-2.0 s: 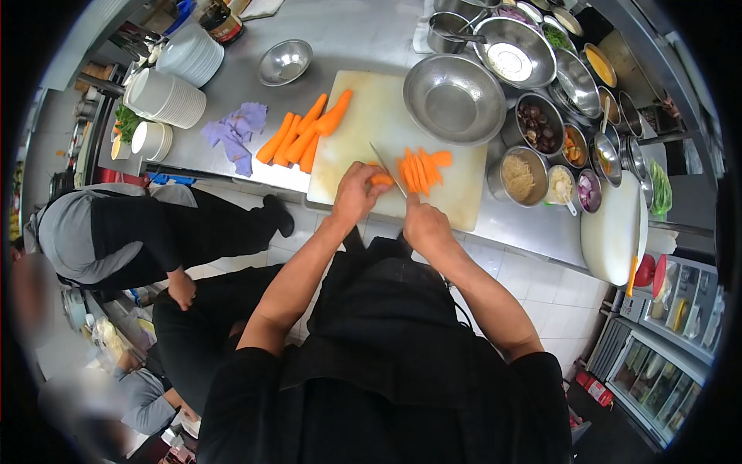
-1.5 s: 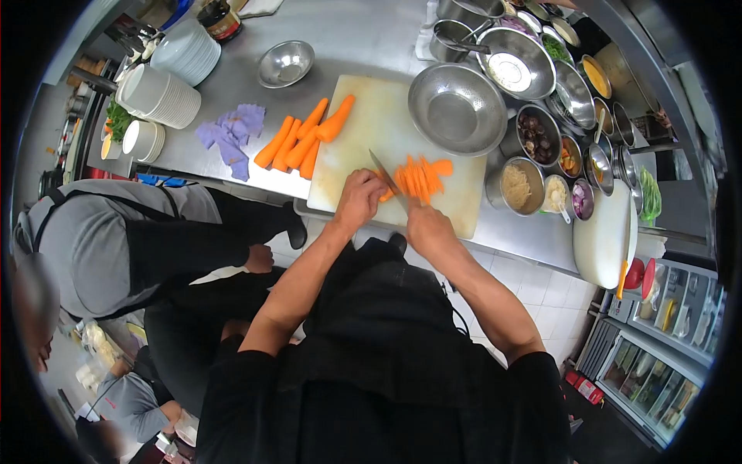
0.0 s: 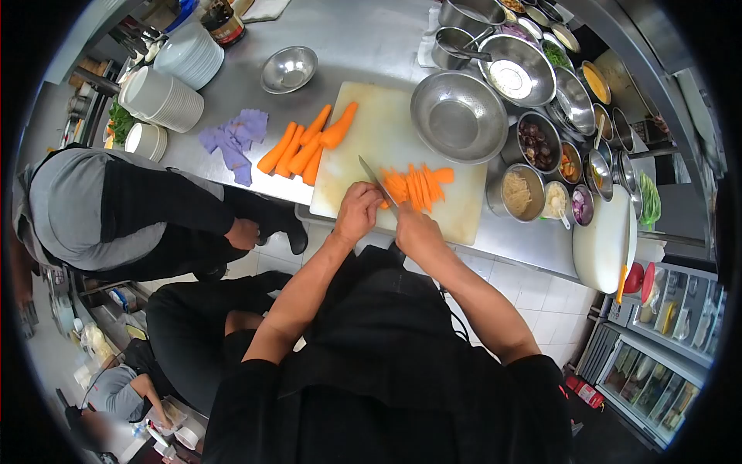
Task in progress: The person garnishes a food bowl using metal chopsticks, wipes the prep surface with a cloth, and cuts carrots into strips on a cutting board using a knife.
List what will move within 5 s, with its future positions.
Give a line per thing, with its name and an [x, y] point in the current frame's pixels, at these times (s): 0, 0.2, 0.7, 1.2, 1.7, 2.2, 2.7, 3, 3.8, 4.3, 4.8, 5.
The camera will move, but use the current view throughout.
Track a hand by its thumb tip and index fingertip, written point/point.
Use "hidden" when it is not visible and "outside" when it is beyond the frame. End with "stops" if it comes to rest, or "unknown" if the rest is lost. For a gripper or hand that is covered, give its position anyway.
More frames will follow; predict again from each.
kitchen knife: [385, 194] [386, 193] [384, 199] [389, 209] [378, 193] [412, 202] [398, 197] [396, 200] [391, 200] [392, 205] [441, 195] [450, 204]
pile of carrot strips: [415, 187] [415, 187] [415, 187] [415, 187] [415, 187] [415, 187] [415, 187] [415, 187] [415, 187] [415, 187] [424, 177] [427, 174]
carrot end slices: [444, 175] [444, 175] [444, 175] [444, 175] [448, 179] [392, 207] [390, 206] [389, 208] [389, 209] [387, 210] hidden hidden
left hand: [377, 200]/[379, 198] [372, 201]/[376, 199] [373, 202]/[378, 203] [374, 173]/[379, 163] [448, 181]/[446, 174] [382, 208]/[390, 202] [385, 203]/[386, 201] [385, 203]/[386, 202] [383, 207]/[385, 205] [381, 211]/[384, 207] [425, 228]/[425, 187] [424, 223]/[427, 181]
right hand: [408, 226]/[409, 220] [410, 222]/[409, 216] [407, 233]/[407, 223] [414, 238]/[413, 226] [402, 240]/[402, 231] [432, 231]/[430, 220] [422, 229]/[421, 220] [421, 233]/[420, 223] [419, 229]/[417, 221] [420, 232]/[420, 227] [451, 218]/[450, 209] [464, 227]/[462, 217]

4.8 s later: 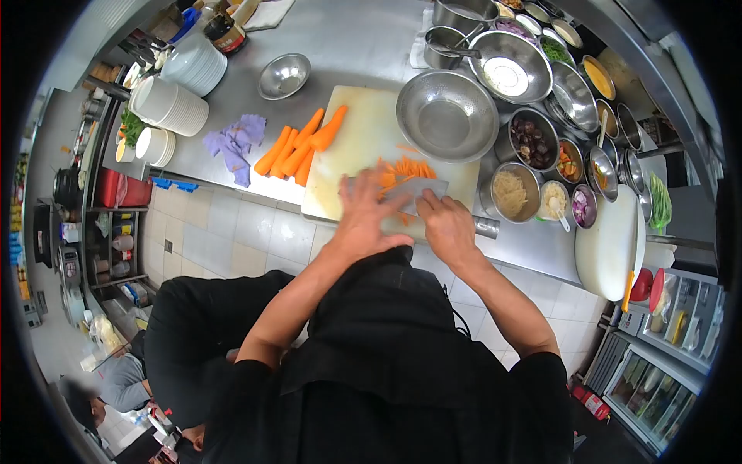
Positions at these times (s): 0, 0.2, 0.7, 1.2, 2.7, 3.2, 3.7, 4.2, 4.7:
kitchen knife: [420, 194] [430, 203] [465, 227] [398, 234] [424, 212] [405, 201] [408, 218] [399, 203] [397, 214]
peeled carrot: [328, 130] [328, 130] [328, 130] [328, 130] [328, 130] [328, 130] [335, 131] [374, 188] [373, 187]
pile of carrot strips: [405, 176] [411, 174] [417, 188] [411, 193] [445, 119] stops
left hand: [403, 227]/[400, 186] [408, 223]/[410, 181] [399, 208]/[425, 159] [408, 218]/[421, 178] [368, 169]/[370, 155] [391, 148]/[396, 131] [342, 127]/[338, 118] [374, 188]/[377, 178] [378, 195]/[381, 191]
right hand: [430, 217]/[429, 207] [445, 227]/[443, 217] [475, 255]/[474, 260] [405, 235]/[404, 239] [433, 231]/[430, 234] [412, 230]/[411, 233] [422, 246]/[429, 248] [409, 241]/[414, 230] [416, 260]/[417, 250]

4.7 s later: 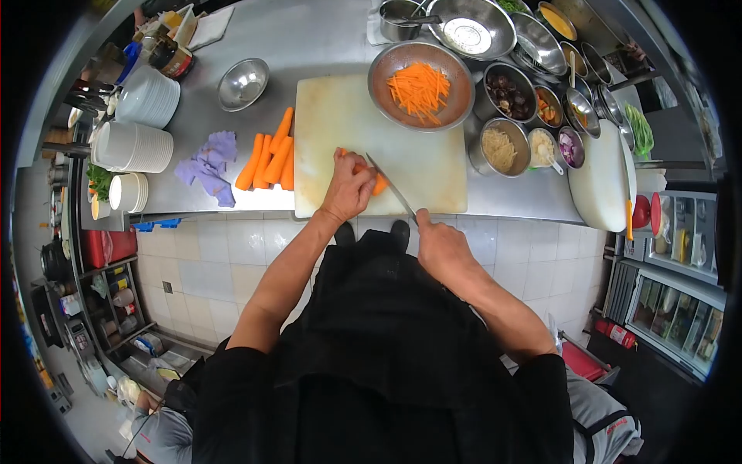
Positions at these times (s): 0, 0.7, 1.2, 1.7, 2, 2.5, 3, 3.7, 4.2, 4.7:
kitchen knife: [398, 195] [392, 184] [383, 179] [387, 184] [383, 178] [381, 179] [391, 191] [386, 189] [386, 186] [379, 182]
right hand: [429, 236]/[427, 226] [422, 221]/[419, 210] [410, 213]/[407, 200] [417, 222]/[415, 211] [411, 214]/[410, 204] [408, 216]/[407, 204] [421, 234]/[418, 221] [416, 230]/[414, 218] [417, 231]/[415, 217] [404, 218]/[403, 205]

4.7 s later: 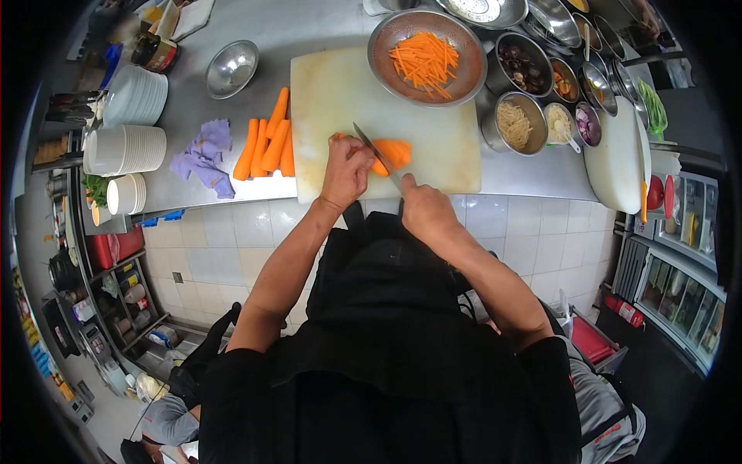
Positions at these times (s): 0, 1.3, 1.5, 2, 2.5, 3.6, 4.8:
right hand: [415, 203]/[414, 189] [408, 200]/[406, 187] [415, 203]/[413, 190] [430, 218]/[428, 203] [410, 201]/[410, 187] stops

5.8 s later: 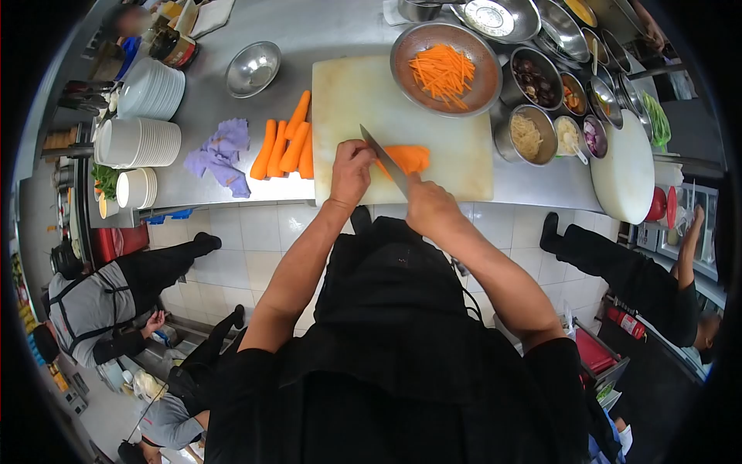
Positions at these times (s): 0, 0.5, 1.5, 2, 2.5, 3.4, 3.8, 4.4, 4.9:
kitchen knife: [390, 166] [392, 163] [391, 164] [392, 166] [396, 165] [397, 173] [392, 173] [424, 164] [421, 172]
right hand: [417, 205]/[416, 186] [418, 202]/[418, 182] [415, 200]/[415, 184] [419, 203]/[419, 186] [420, 206]/[423, 191] [422, 210]/[421, 192] [411, 211]/[414, 192] [440, 205]/[449, 198] [436, 209]/[445, 201]

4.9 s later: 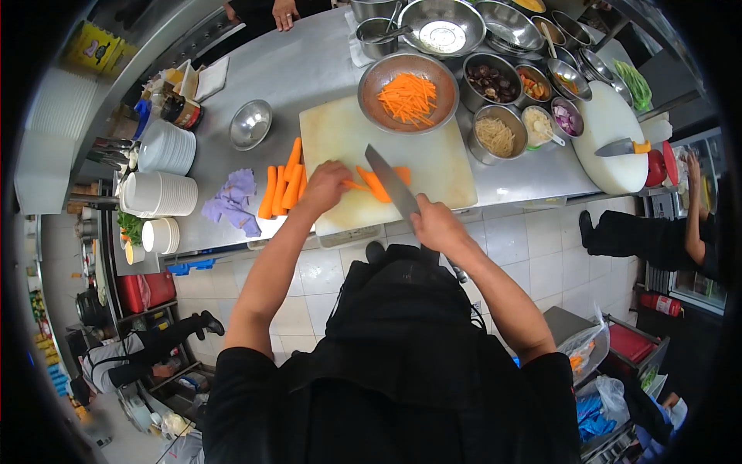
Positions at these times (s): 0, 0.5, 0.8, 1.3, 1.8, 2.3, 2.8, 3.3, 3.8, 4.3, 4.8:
kitchen knife: [395, 187] [397, 178] [389, 188] [383, 191] [377, 185] [376, 188] [374, 188] [372, 193] [373, 206] [376, 201] [389, 186]
peeled carrot: [354, 186] [365, 183] [370, 186] [371, 191] stops
row of carrot slices: [384, 183] [410, 165] stops
left hand: [345, 187]/[349, 176] [373, 193]/[357, 182] [364, 203]/[359, 186] [369, 196]/[373, 192] [365, 196]/[369, 193] [365, 196]/[368, 194] [364, 196]/[367, 194] [362, 196]/[366, 194] [378, 166]/[386, 160] [387, 172]/[397, 165] [367, 181]/[351, 162]
right hand: [415, 217]/[422, 208] [418, 206]/[419, 190] [414, 219]/[414, 206] [414, 220]/[412, 206] [404, 209]/[402, 197] [404, 212]/[403, 199] [402, 213]/[402, 203] [398, 219]/[398, 207] [395, 226]/[393, 217] [396, 227]/[395, 218] [405, 208]/[410, 199]

